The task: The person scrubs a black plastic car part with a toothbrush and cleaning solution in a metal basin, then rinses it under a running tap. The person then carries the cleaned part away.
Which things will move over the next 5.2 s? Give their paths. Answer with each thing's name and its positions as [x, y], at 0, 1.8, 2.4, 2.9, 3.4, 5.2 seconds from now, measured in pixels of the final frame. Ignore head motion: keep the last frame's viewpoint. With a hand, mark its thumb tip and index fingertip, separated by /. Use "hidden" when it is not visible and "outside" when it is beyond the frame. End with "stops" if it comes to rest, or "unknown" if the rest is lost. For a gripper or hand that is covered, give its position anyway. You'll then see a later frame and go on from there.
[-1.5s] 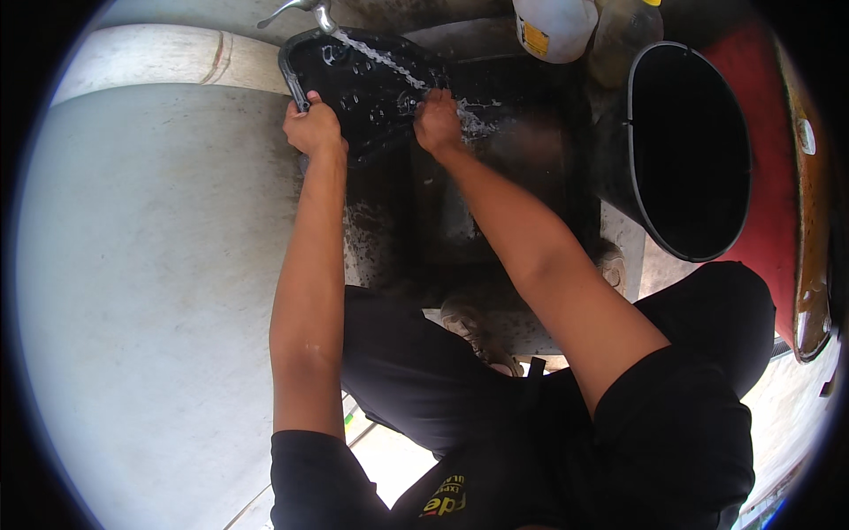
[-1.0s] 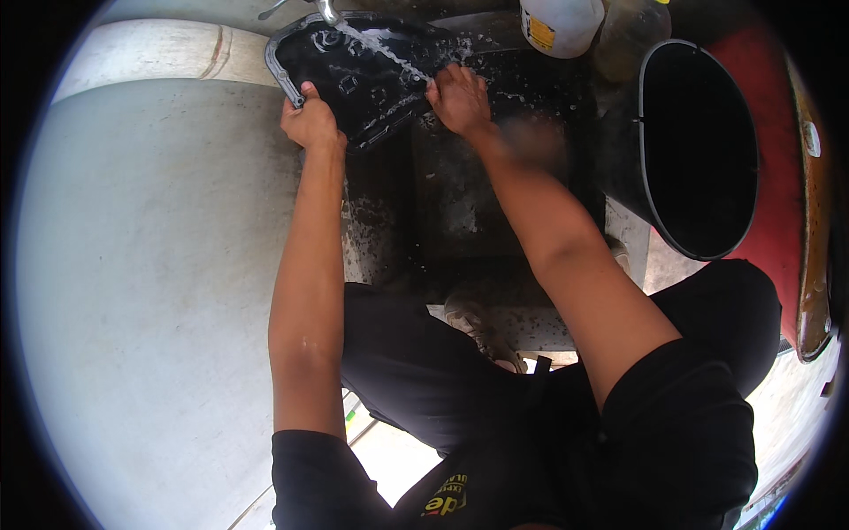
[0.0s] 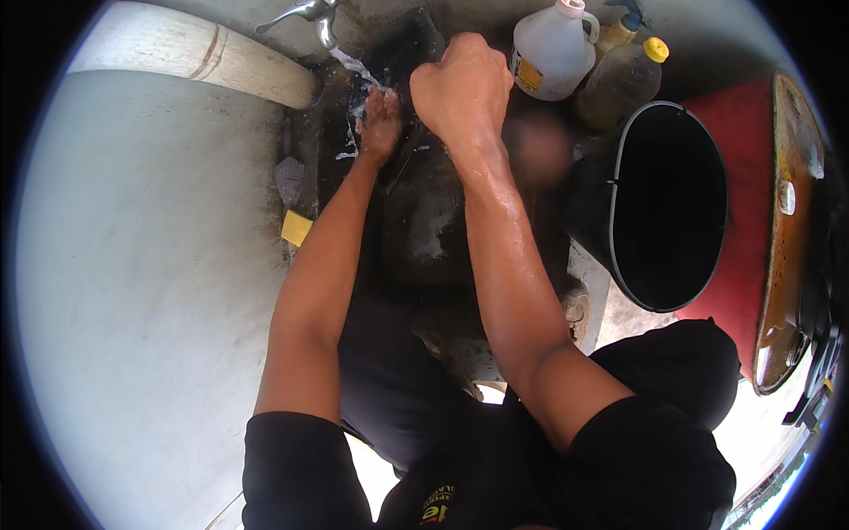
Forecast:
black plastic pan-shaped car part: [391, 86] [400, 141] [395, 124] [413, 121] [410, 115] [406, 82]
left hand: [405, 92]/[388, 82] [372, 71]/[386, 71] [358, 63]/[381, 65] [347, 60]/[371, 72] [428, 82]/[408, 43] [380, 95]/[351, 83]
right hand: [456, 68]/[460, 69] [387, 80]/[389, 62] [399, 59]/[400, 43] [467, 77]/[463, 99] [443, 67]/[439, 86] [455, 87]/[464, 95]

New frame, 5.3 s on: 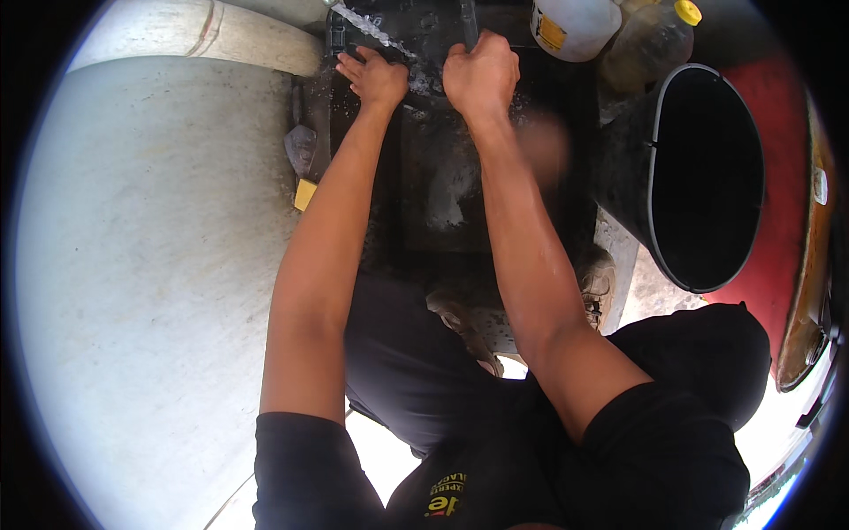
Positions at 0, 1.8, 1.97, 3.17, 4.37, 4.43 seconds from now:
black plastic pan-shaped car part: [407, 44] [408, 74] [416, 71] [381, 67] [437, 59] [426, 62]
left hand: [395, 66]/[363, 45] [383, 12]/[388, 12] [359, 47]/[346, 46] [317, 51]/[320, 56] [368, 74]/[355, 75] [372, 77]/[345, 74]
right hand: [460, 48]/[470, 57] [455, 72]/[466, 76] [470, 68]/[478, 72] [444, 88]/[447, 81] [504, 35]/[512, 17] [495, 32]/[502, 10]

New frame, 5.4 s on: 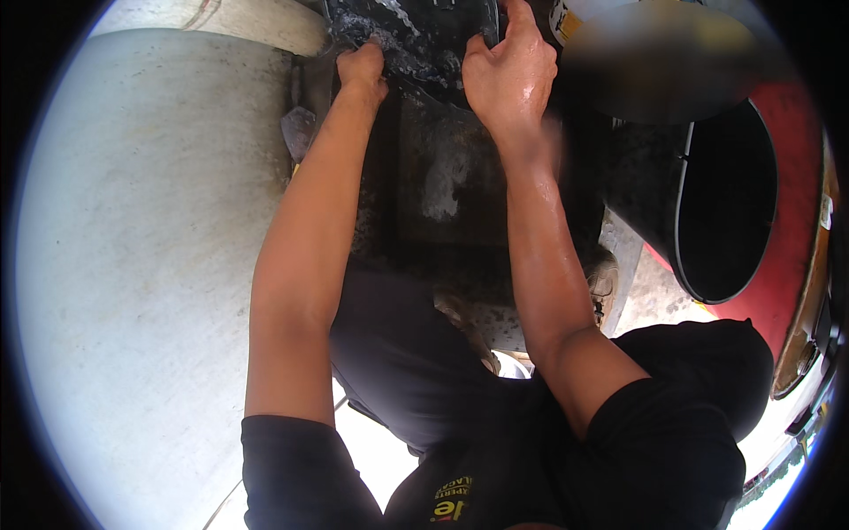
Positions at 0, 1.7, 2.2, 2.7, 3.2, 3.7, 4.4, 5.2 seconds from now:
black plastic pan-shaped car part: [414, 42] [375, 106] [372, 220] [380, 382] [483, 472] [643, 483] [621, 483] outside
left hand: [380, 35]/[373, 41] [335, 100]/[325, 82] [325, 206]/[301, 164] [372, 419]/[343, 405] [493, 484]/[484, 486] [645, 491]/[641, 493] [635, 486]/[634, 486] outside

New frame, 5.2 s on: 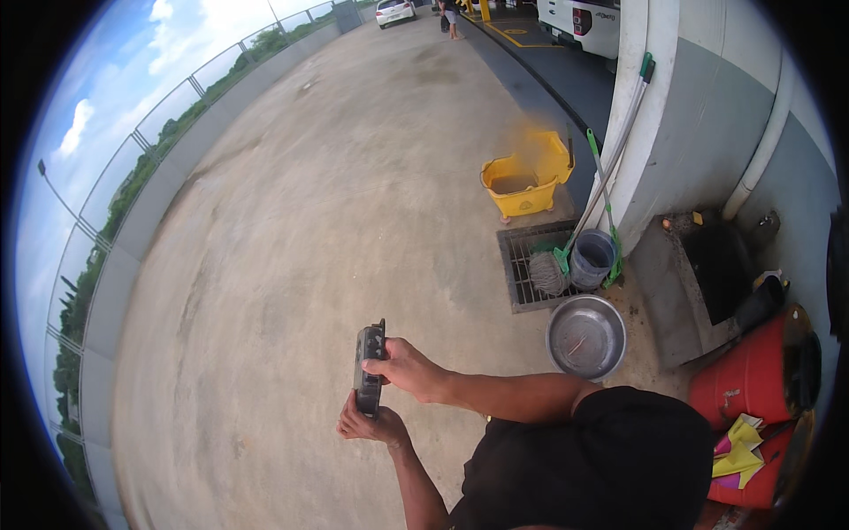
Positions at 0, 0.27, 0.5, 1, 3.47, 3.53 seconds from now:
black plastic pan-shaped car part: [370, 366] [360, 250] [426, 267] hidden [396, 102] [397, 105]
left hand: [367, 398]/[354, 390] [349, 377]/[332, 363] [351, 448]/[350, 452] [283, 365]/[286, 369] [342, 109]/[342, 112] [345, 100]/[346, 102]
right hand: [362, 360]/[367, 363] [372, 266]/[376, 261] [443, 286]/[442, 277] [480, 368]/[488, 374] [401, 97]/[403, 100] [398, 101]/[400, 105]

